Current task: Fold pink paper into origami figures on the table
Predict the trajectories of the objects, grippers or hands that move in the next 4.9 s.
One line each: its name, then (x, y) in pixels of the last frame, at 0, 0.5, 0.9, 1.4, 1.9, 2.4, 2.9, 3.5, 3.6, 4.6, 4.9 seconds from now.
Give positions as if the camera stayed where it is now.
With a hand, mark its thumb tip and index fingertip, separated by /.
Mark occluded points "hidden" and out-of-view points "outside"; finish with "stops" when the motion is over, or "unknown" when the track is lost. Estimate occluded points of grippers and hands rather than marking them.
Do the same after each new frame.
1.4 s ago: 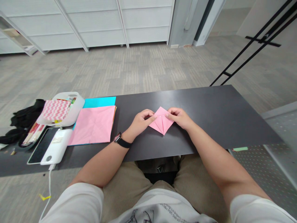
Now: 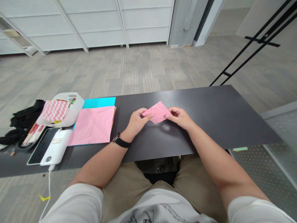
folded pink origami paper: (157, 113) (157, 112) (156, 116) (158, 120) (159, 120) (163, 118) (160, 118) (158, 119) (158, 119) (157, 121) (159, 123)
left hand: (154, 115)/(150, 115) (154, 114)/(152, 115) (152, 110)/(153, 112) (156, 115)/(154, 119) (157, 117)/(155, 120) (158, 122)/(156, 112) (154, 121)/(158, 118) (153, 121)/(158, 120) (156, 125)/(157, 122) (151, 116)/(152, 117) (153, 118)/(153, 118)
right hand: (164, 116)/(166, 116) (165, 115)/(166, 111) (162, 123)/(164, 105) (161, 120)/(160, 108) (168, 115)/(163, 106) (167, 109)/(167, 107) (166, 112)/(165, 111) (163, 120)/(160, 118) (163, 120)/(160, 118) (164, 117)/(160, 115) (163, 118)/(160, 118)

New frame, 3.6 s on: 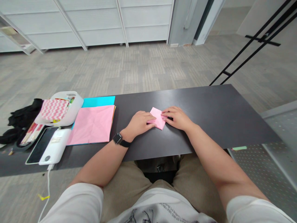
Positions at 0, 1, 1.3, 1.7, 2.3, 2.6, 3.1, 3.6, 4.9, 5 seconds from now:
folded pink origami paper: (158, 118) (157, 120) (158, 122) (157, 122) (158, 125) (159, 126) (157, 126) (155, 121) (154, 118) (153, 119)
left hand: (156, 124)/(157, 121) (150, 115)/(152, 117) (153, 117)/(153, 117) (148, 119)/(151, 118) (151, 120)/(151, 120) (153, 120)/(150, 124) (151, 118)/(154, 114) (147, 116)/(145, 101) (150, 122)/(152, 116) (150, 122)/(151, 118)
right hand: (163, 119)/(160, 117) (164, 117)/(160, 115) (163, 117)/(160, 117) (164, 117)/(159, 118) (163, 120)/(162, 121) (163, 119)/(165, 123) (161, 121)/(160, 116) (162, 122)/(160, 122) (162, 122)/(157, 121) (161, 122)/(156, 122)

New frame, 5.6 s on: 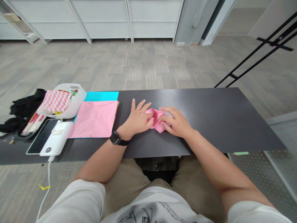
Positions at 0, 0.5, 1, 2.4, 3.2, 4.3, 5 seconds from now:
folded pink origami paper: (157, 120) (159, 117) (160, 115) (162, 116) (159, 113) (159, 114) (159, 108)
left hand: (153, 119)/(154, 119) (159, 126)/(154, 118) (156, 123)/(156, 123) (156, 122)/(160, 117) (155, 121)/(158, 121) (153, 123)/(159, 123) (161, 126)/(163, 118)
right hand: (163, 123)/(158, 121) (171, 116)/(169, 117) (172, 115)/(168, 115) (170, 115)/(166, 116) (165, 123)/(161, 124) (170, 113)/(166, 111) (166, 117)/(162, 115)

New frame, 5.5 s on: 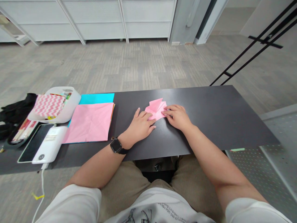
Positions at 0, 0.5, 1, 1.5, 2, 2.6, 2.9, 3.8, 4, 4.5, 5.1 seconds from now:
folded pink origami paper: (157, 110) (158, 109) (160, 108) (160, 109) (155, 116) (155, 119) stops
left hand: (155, 127)/(156, 122) (154, 128)/(155, 125) (157, 129)/(157, 125) (146, 114)/(150, 112) (147, 116)/(149, 115) (150, 119)/(154, 115) (151, 121)/(154, 117) (149, 113)/(153, 108) (149, 112)/(152, 106) (149, 116)/(152, 108) (155, 131)/(150, 116)
right hand: (165, 114)/(161, 114) (167, 112)/(164, 111) (166, 112)/(165, 108) (159, 118)/(165, 108) (157, 126)/(156, 112) (159, 128)/(157, 113) (159, 125)/(156, 114) (155, 127)/(154, 114) (155, 127)/(154, 115) (155, 127)/(154, 114) (158, 122)/(154, 114)

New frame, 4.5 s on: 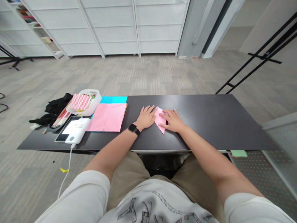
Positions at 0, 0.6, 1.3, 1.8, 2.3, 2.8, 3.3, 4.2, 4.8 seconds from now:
folded pink origami paper: (160, 119) (159, 118) (158, 118) (159, 119) (160, 117) (156, 115) (160, 120) (159, 113) (160, 113)
left hand: (155, 116)/(158, 109) (159, 128)/(156, 116) (163, 134)/(162, 124) (159, 127)/(158, 119) (153, 117)/(152, 119) (150, 114)/(151, 115) (156, 107)/(156, 107) (153, 117)/(160, 116) (157, 120)/(162, 115)
right hand: (160, 125)/(159, 115) (162, 121)/(159, 115) (164, 119)/(159, 114) (166, 121)/(161, 120) (173, 117)/(165, 110) (177, 108)/(173, 106) (168, 115)/(167, 110) (170, 114)/(165, 108) (168, 115)/(164, 114)

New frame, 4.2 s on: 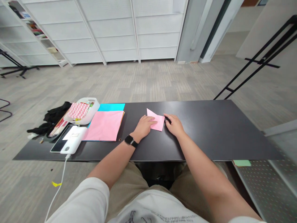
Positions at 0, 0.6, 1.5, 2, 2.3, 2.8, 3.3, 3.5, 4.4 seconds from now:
left hand: (150, 124)/(158, 123) (154, 127)/(160, 123) (157, 133)/(162, 128) (157, 131)/(160, 130) (159, 130)/(162, 124) (159, 132)/(162, 127) (160, 130)/(161, 124) stops
right hand: (167, 121)/(163, 115) (165, 123)/(161, 121) (166, 125)/(164, 126) (164, 123)/(163, 122) (166, 122)/(165, 122) (166, 122)/(165, 122) (166, 121)/(167, 120) (165, 121)/(166, 119) (159, 135)/(162, 119)

